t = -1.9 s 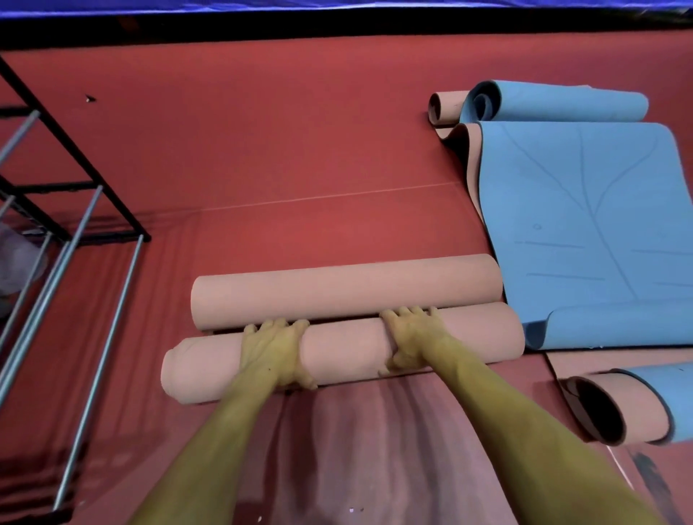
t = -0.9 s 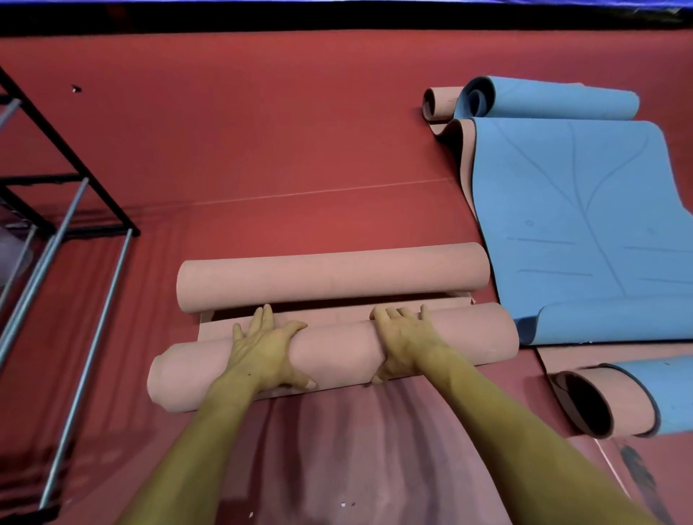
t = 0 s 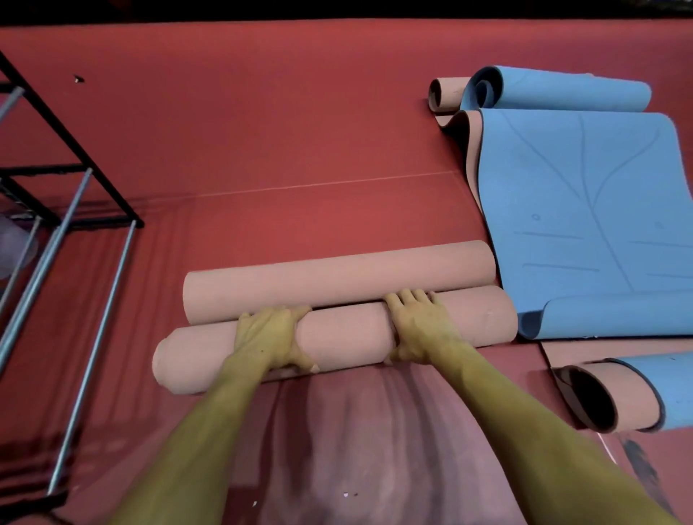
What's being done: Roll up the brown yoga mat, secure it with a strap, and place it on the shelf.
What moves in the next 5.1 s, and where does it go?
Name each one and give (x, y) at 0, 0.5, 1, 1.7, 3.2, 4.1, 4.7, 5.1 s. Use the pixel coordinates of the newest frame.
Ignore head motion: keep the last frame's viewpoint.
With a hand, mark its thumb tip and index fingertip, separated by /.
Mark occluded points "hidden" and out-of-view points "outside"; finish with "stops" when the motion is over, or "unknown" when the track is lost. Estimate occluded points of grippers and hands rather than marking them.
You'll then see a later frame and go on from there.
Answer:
brown yoga mat: (338, 336) (339, 341) (339, 336) (339, 331) (337, 335) (337, 346) (335, 331) (336, 321)
left hand: (322, 374)/(311, 317) (324, 381)/(313, 309) (330, 374)/(313, 306) (330, 349)/(315, 298) (326, 364)/(315, 299) (318, 385)/(320, 332) (318, 337)/(313, 298) (321, 332)/(311, 293)
right hand: (386, 368)/(389, 303) (386, 371)/(381, 308) (375, 373)/(388, 308) (372, 353)/(382, 294) (373, 369)/(373, 294) (388, 379)/(383, 316) (371, 343)/(378, 289) (374, 345)/(382, 283)

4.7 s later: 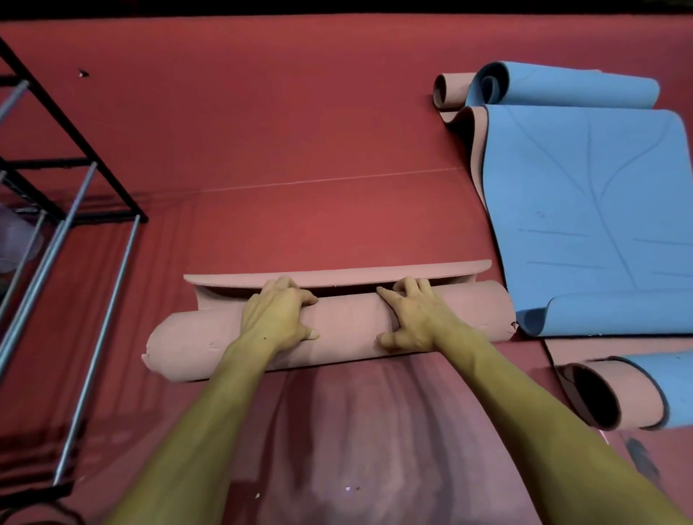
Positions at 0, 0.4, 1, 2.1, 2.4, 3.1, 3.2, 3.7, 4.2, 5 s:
brown yoga mat: (338, 327) (339, 317) (338, 339) (331, 314) (323, 308) (272, 234) (282, 191) hidden hidden hidden
left hand: (321, 333)/(316, 294) (324, 328)/(315, 289) (317, 379)/(316, 319) (315, 337)/(301, 279) (306, 317)/(292, 283) (223, 216)/(169, 214) (254, 165)/(159, 133) unknown
right hand: (374, 339)/(381, 286) (377, 341)/(385, 279) (399, 367)/(391, 304) (358, 340)/(362, 277) (332, 349)/(330, 277) (308, 281)/(327, 208) (287, 153)/(314, 95) unknown

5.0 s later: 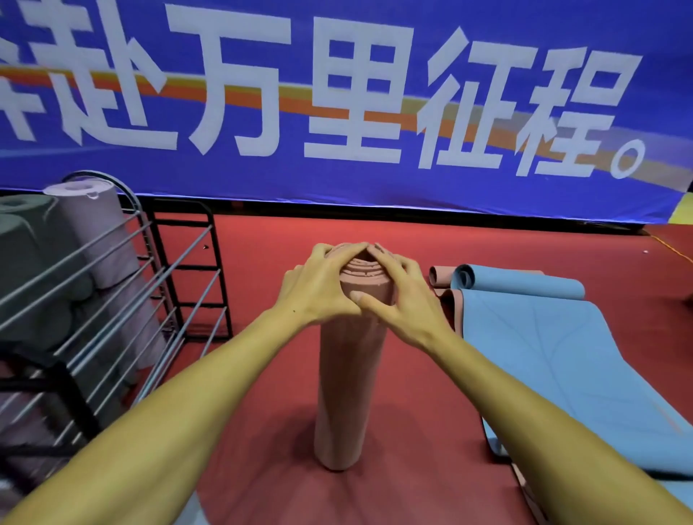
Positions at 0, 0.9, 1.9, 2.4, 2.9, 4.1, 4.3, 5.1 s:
brown yoga mat: (349, 363) (331, 328) (257, 382) (244, 390) (245, 392) (350, 366) (362, 374) (341, 345)
black elastic strap: hidden hidden outside outside outside (379, 304) (381, 301) (350, 290)
left hand: (363, 304)/(368, 237) (322, 324)/(330, 285) (208, 474)/(203, 465) outside outside (367, 305)/(365, 302) (372, 310)/(363, 304) (334, 301)/(322, 295)
right hand: (356, 292)/(372, 242) (336, 316)/(346, 290) (235, 436)/(258, 399) (215, 465)/(237, 426) (215, 467)/(239, 428) (366, 328)/(377, 271) (382, 319)/(389, 301) (387, 302)/(381, 305)

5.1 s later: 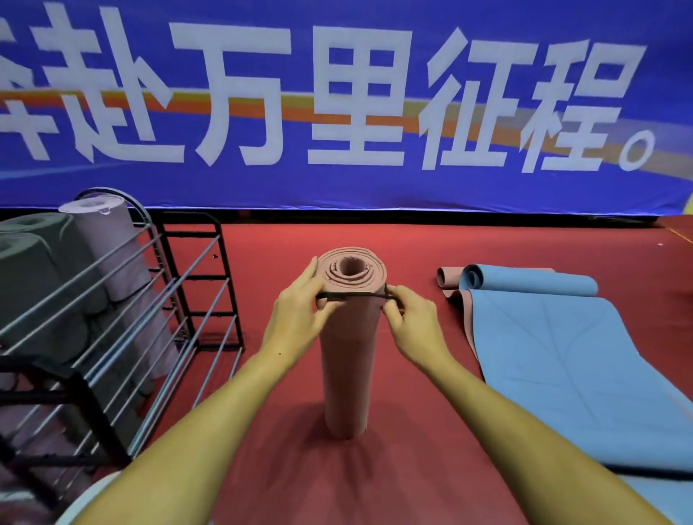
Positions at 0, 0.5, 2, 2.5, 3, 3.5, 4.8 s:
brown yoga mat: (349, 349) (351, 339) (338, 253) (179, 95) (124, 120) (166, 206) (193, 284)
black elastic strap: (354, 294) (349, 319) (321, 264) (102, 91) (63, 134) (108, 216) (163, 281)
left hand: (340, 306)/(328, 300) (343, 331)/(323, 333) (330, 285)/(303, 258) (149, 131)/(93, 82) (98, 155)/(33, 118) (147, 239)/(117, 211) (171, 245)/(153, 235)
right hand: (393, 304)/(387, 308) (386, 324)/(384, 324) (313, 356)/(362, 308) (183, 228)/(225, 167) (120, 222)/(151, 176) (89, 159)/(137, 119) (179, 244)/(202, 220)

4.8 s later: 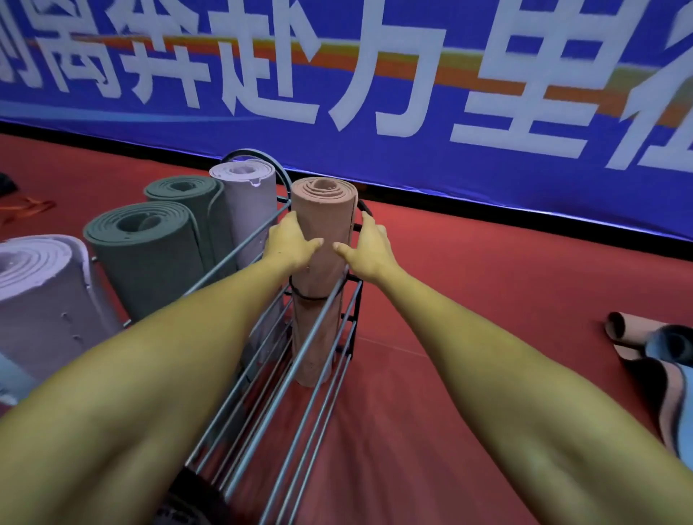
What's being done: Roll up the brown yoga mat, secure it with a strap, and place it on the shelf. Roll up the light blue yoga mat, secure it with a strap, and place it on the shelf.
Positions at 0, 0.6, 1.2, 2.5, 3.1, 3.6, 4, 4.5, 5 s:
brown yoga mat: (319, 276) (334, 349) stops
light blue yoga mat: (682, 401) (682, 401) (682, 401) outside outside (662, 498) (583, 493) (595, 498) outside
left hand: (323, 243)/(303, 224) (690, 405)/(674, 390) outside (528, 500)/(527, 495) (527, 485)/(495, 481) (470, 452)/(468, 461) outside outside/(477, 518) outside
right hand: (334, 244)/(363, 215) outside outside outside outside outside outside outside outside

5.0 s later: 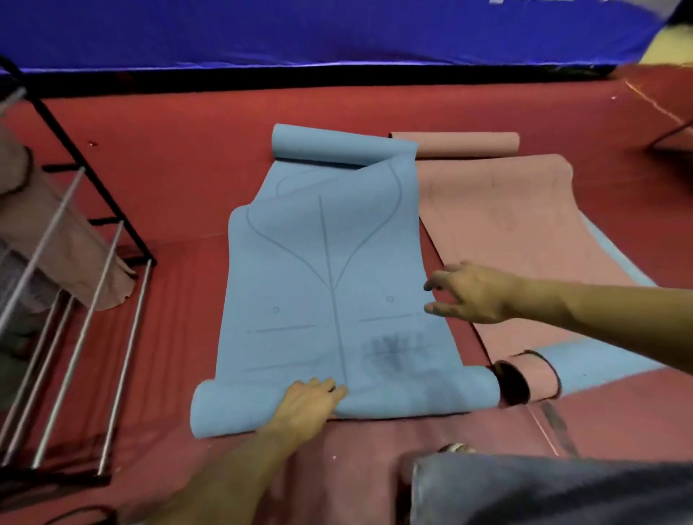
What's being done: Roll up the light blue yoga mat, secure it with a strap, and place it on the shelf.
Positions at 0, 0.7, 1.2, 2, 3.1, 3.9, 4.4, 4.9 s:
light blue yoga mat: (330, 271) (348, 295) (350, 311) (344, 310) (343, 306) (342, 303) stops
left hand: (330, 422)/(338, 400) (314, 489)/(309, 435) outside/(317, 513) (300, 503)/(289, 515) (290, 510)/(281, 494) (291, 481)/(283, 473) (302, 497)/(285, 474) (289, 466)/(285, 454)
right hand: (426, 304)/(429, 284) (391, 476)/(396, 439) (410, 519)/(396, 489) (406, 495)/(407, 488) (406, 521)/(408, 478) (404, 472)/(407, 456) (410, 481)/(406, 455) (413, 479)/(411, 468)

